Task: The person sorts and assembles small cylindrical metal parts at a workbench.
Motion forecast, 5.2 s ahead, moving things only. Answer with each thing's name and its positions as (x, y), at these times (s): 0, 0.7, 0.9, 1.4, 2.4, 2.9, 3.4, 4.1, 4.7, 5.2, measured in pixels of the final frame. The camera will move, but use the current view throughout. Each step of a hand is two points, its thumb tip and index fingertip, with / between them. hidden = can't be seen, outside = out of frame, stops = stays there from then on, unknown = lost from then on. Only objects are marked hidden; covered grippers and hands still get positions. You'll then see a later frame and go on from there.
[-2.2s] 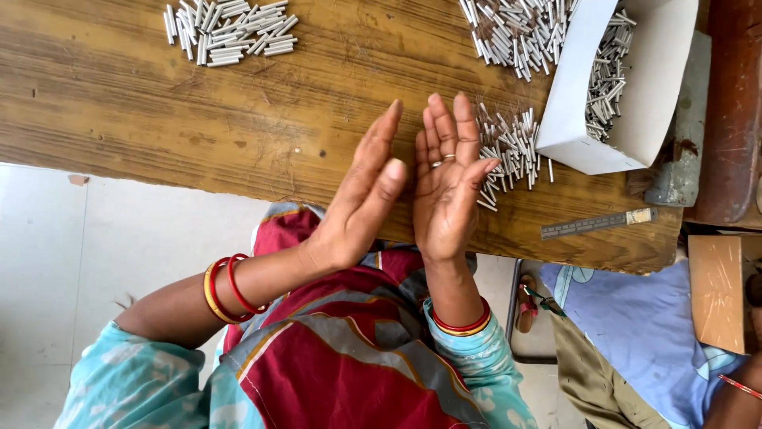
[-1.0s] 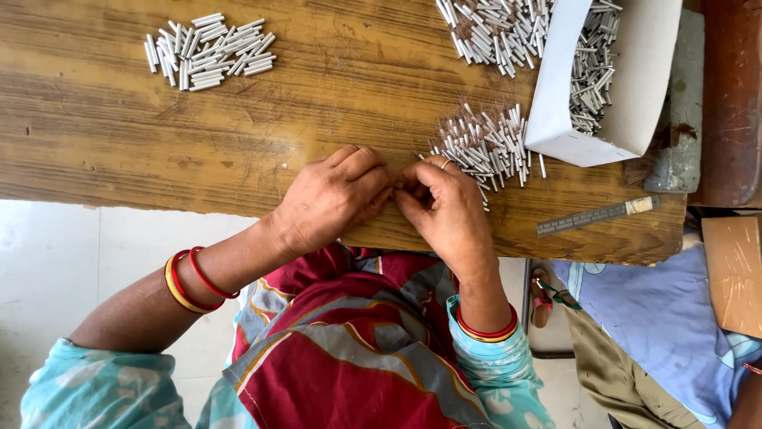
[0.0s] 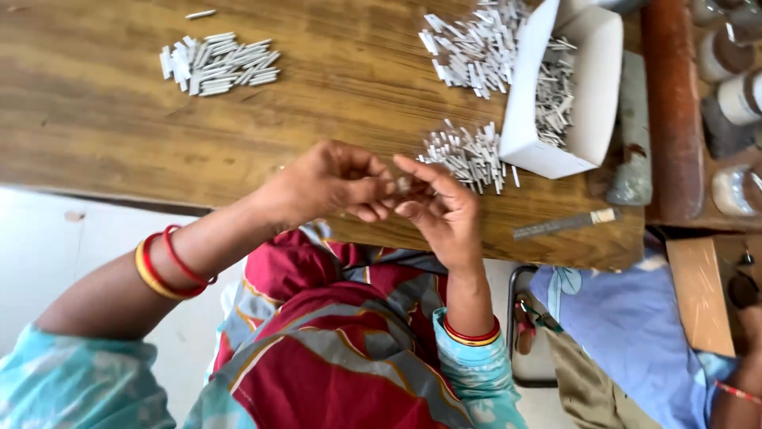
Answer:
small silver metal tube: (200, 14) (200, 14) (200, 14) (200, 14) (330, 115) (400, 170) (398, 186) (392, 185) (413, 183) (408, 177)
small tuft of brown bristles: (404, 185) (411, 184) (410, 183) (405, 187) (428, 174) (429, 182) (425, 178) (421, 180) (419, 182) (406, 179)
left hand: (380, 186)/(389, 191) (378, 183)/(394, 189) (381, 180)/(392, 187) (379, 182)/(387, 191) (361, 144)/(374, 136) (396, 180)/(406, 184) (392, 193)/(408, 133) (381, 195)/(407, 139) (375, 203)/(410, 143) (376, 186)/(393, 135)
right hand: (397, 205)/(400, 165) (402, 187)/(402, 181) (400, 187)/(399, 179) (394, 195)/(398, 174) (430, 176)/(429, 170) (418, 181)/(419, 176) (425, 178)/(423, 175) (411, 181)/(412, 175) (416, 190)/(425, 164) (412, 187)/(411, 173)

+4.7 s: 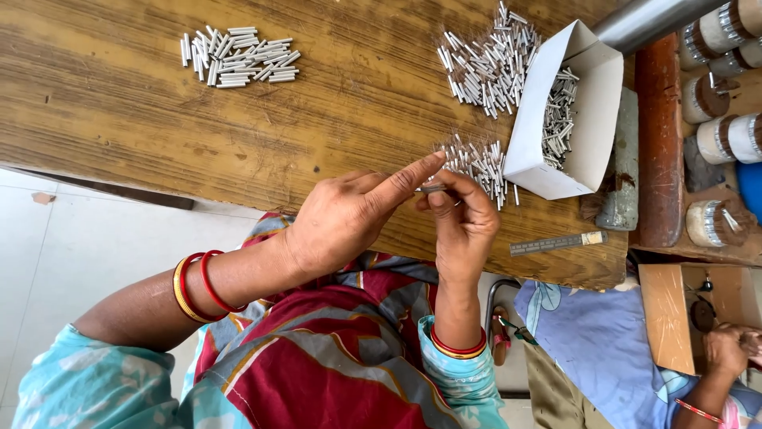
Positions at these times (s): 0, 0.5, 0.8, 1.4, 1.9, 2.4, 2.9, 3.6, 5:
small tuft of brown bristles: (433, 188) (419, 185) (415, 191) hidden hidden hidden hidden hidden hidden
left hand: (389, 205)/(431, 150) (392, 188)/(415, 141) (399, 192)/(411, 177) (375, 198)/(435, 148) (383, 219)/(395, 196) (368, 183)/(380, 141) (368, 222)/(379, 215) (378, 219)/(381, 205) (397, 193)/(405, 201)
right hand: (428, 196)/(438, 172) (424, 193)/(425, 180) (418, 199)/(437, 186) (428, 195)/(456, 190) (461, 183)/(481, 168) (477, 190)/(439, 142) (413, 201)/(412, 182) (394, 215)/(397, 194) (413, 200)/(417, 186)

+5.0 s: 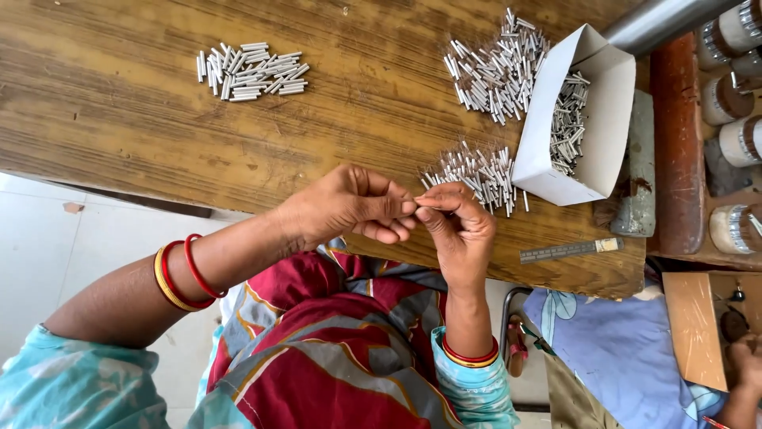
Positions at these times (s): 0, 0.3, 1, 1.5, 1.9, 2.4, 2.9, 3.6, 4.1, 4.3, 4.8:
small tuft of brown bristles: (419, 204) (430, 203) (427, 198) (429, 198) (422, 186) (422, 186) (432, 184) (444, 192) (440, 191) (439, 191) (432, 193)
left hand: (401, 205)/(410, 213) (402, 201)/(413, 211) (400, 193)/(409, 200) (402, 195)/(413, 201) (394, 184)/(405, 188) (374, 176)/(380, 178) (261, 46)/(264, 48) (404, 188)/(419, 194) (401, 200)/(419, 149) (405, 201)/(419, 148) (400, 205)/(417, 154)
right hand: (418, 212)/(421, 198) (419, 210)/(419, 200) (421, 209)/(429, 187) (422, 201)/(425, 195) (465, 191)/(471, 173) (410, 187)/(411, 184) (431, 185)/(434, 185) (431, 194)/(433, 190) (438, 188)/(434, 189) (435, 189)/(431, 188) (422, 194)/(422, 186)

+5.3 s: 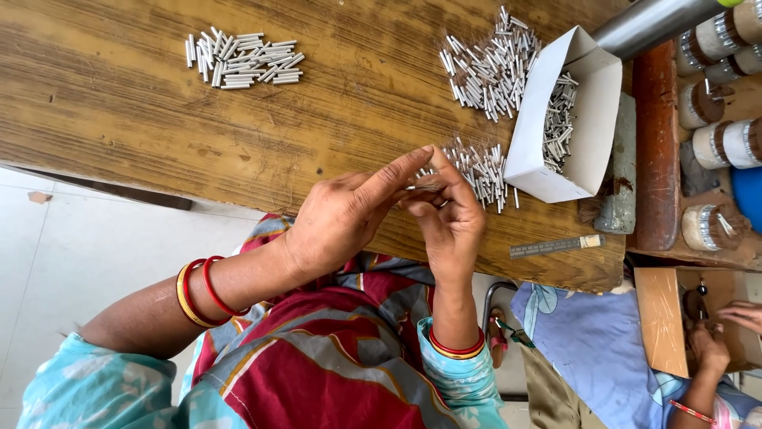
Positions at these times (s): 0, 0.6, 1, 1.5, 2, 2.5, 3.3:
left hand: (393, 203)/(421, 148) (395, 190)/(410, 140) (399, 189)/(405, 174) (397, 189)/(404, 181) (383, 207)/(428, 146) (368, 218)/(385, 189) (455, 190)/(477, 136)
right hand: (415, 197)/(425, 168) (422, 190)/(427, 177) (420, 193)/(431, 188) (418, 196)/(436, 194) (444, 184)/(465, 180) (396, 216)/(402, 201) (540, 248)/(533, 205)

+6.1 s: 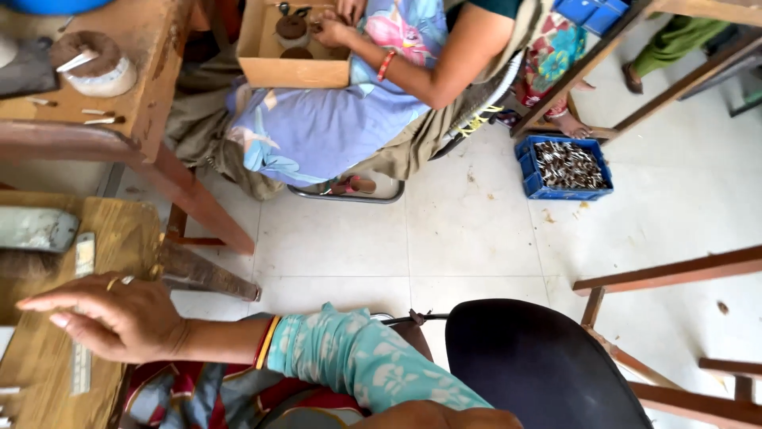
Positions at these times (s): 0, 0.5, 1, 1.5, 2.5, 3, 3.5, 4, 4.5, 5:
right hand: (60, 322)/(48, 308) (117, 245)/(100, 225) (109, 221)/(89, 197) outside outside outside outside outside outside outside

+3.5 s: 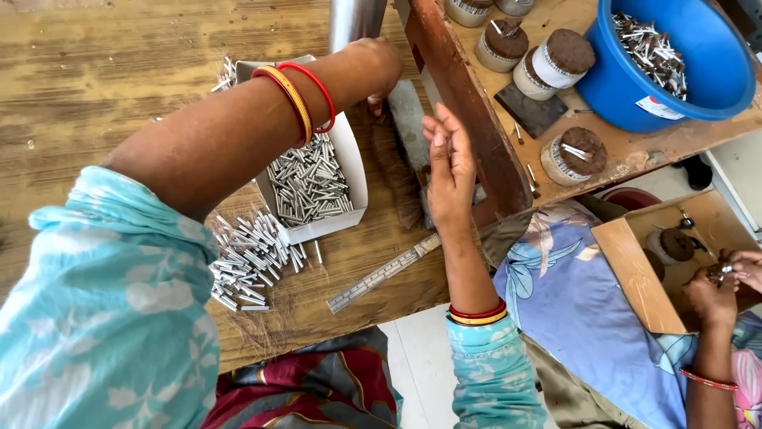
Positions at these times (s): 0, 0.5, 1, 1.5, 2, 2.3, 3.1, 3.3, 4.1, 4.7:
thick bunch of brown bristles: (376, 117) (376, 117) (371, 111) (369, 91) (377, 172) (304, 250) (128, 314) (94, 349) (135, 335) (135, 335)
left hand: (374, 116)/(374, 83) (375, 107)/(380, 82) (377, 106)/(379, 92) (386, 72)/(380, 63) (397, 141)/(392, 119) (329, 208)/(334, 179) (79, 364)/(48, 316) (68, 341)/(60, 288) (10, 375)/(73, 285) (19, 314)/(83, 234)
right hand: (439, 133)/(439, 106) (414, 141)/(413, 117) (373, 152)/(377, 120) (381, 145)/(386, 111) (437, 138)/(406, 103) (363, 176)/(349, 154) (168, 289)/(136, 262) (138, 336)/(100, 294) (203, 295)/(195, 236) (198, 265)/(179, 218)

